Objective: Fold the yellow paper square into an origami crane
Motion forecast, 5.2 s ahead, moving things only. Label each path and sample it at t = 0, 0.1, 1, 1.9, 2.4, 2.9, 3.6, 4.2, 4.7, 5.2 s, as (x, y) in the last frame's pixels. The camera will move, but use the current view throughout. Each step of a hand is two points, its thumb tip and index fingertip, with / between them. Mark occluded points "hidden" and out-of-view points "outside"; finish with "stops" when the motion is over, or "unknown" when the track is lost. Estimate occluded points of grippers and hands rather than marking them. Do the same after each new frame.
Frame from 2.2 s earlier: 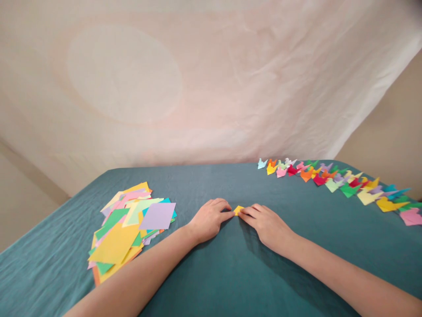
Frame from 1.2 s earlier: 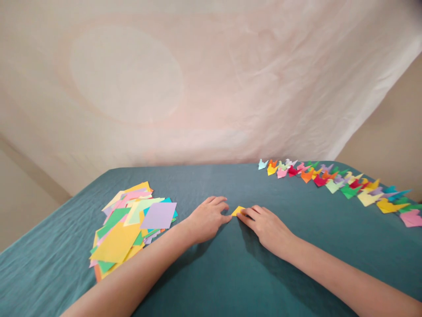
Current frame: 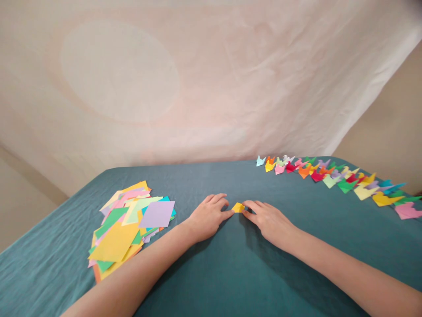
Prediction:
folded yellow paper square: (238, 208) (238, 207) (236, 209) (234, 209) (233, 205) (235, 203) (233, 204) (232, 203) (234, 201) (249, 207)
left hand: (225, 216)/(236, 214) (225, 217)/(236, 215) (224, 217)/(235, 215) (234, 217)/(230, 221) (234, 214)/(230, 220) (234, 218)/(234, 219) (231, 213)/(228, 219) (232, 211)/(227, 218) (234, 209)/(232, 210) (247, 204)/(243, 207)
right hand: (252, 215)/(243, 215) (253, 215)/(242, 215) (238, 206)/(241, 206) (235, 205)/(234, 203) (234, 203)/(236, 209) (236, 200)/(240, 207) (234, 202)/(235, 208) (237, 197)/(236, 209) (238, 199)/(234, 204) (254, 199)/(249, 199)

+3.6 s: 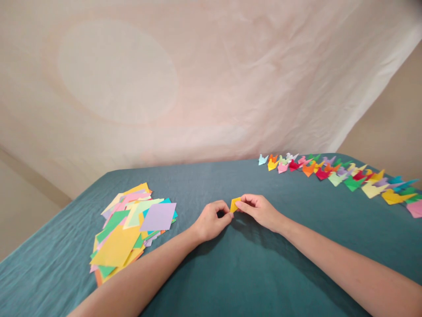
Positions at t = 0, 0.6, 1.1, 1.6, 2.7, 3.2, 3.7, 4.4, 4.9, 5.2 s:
folded yellow paper square: (235, 205) (234, 204) (237, 202) (252, 208) (251, 210) (249, 210) (248, 221) (249, 212) stops
left hand: (233, 214)/(230, 221) (234, 212)/(230, 220) (236, 211)/(235, 212) (249, 205)/(246, 209) (248, 209)/(246, 210) (247, 206)/(244, 208) (250, 211)/(247, 213) (246, 210)/(245, 211) (248, 210)/(243, 208) (245, 210)/(245, 204)
right hand: (237, 204)/(237, 210) (239, 199)/(239, 210) (240, 200)/(237, 205) (257, 200)/(251, 200) (254, 214)/(250, 210) (254, 208)/(252, 212) (250, 214)/(249, 218) (253, 209)/(252, 213) (254, 207)/(254, 211) (253, 209)/(254, 207)

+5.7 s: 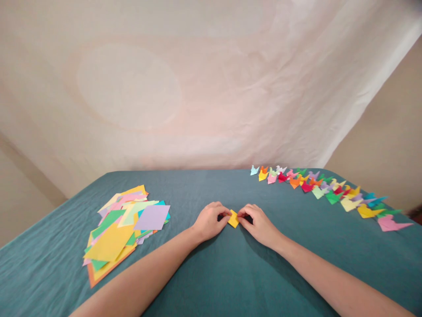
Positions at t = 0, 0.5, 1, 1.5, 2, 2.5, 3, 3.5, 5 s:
left hand: (229, 217)/(233, 217) (230, 222)/(235, 222) (234, 229)/(237, 226) (234, 229)/(236, 227) (233, 225)/(233, 227) (232, 225)/(231, 227) (231, 225)/(231, 227) (232, 223)/(235, 224) (234, 222)/(236, 217)
right hand: (241, 218)/(239, 219) (242, 218)/(238, 220) (245, 217)/(245, 218) (245, 219)/(247, 222) (245, 221)/(243, 222) (248, 225)/(242, 226) (247, 225)/(240, 226) (247, 225)/(241, 226) (244, 226)/(234, 222)

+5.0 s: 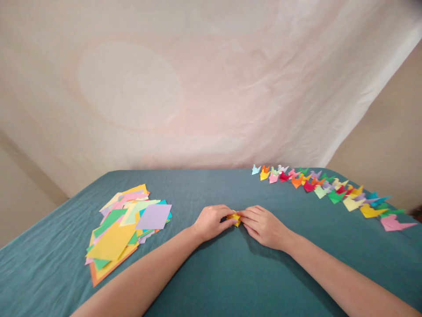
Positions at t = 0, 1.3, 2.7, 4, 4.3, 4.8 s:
right hand: (246, 226)/(236, 221) (238, 233)/(233, 218) (245, 215)/(239, 214) (241, 213)/(235, 213) stops

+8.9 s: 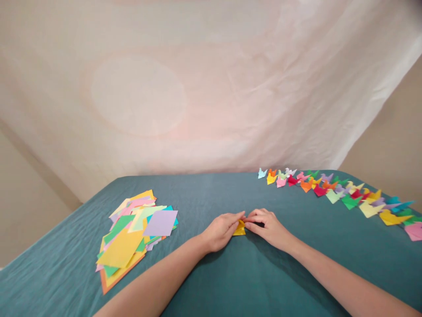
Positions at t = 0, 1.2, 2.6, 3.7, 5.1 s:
left hand: (239, 224)/(249, 215) (241, 226)/(249, 222) stops
right hand: (245, 224)/(240, 223) (246, 227)/(240, 224) (245, 224)/(244, 231) (243, 225)/(242, 228) (241, 227)/(241, 224)

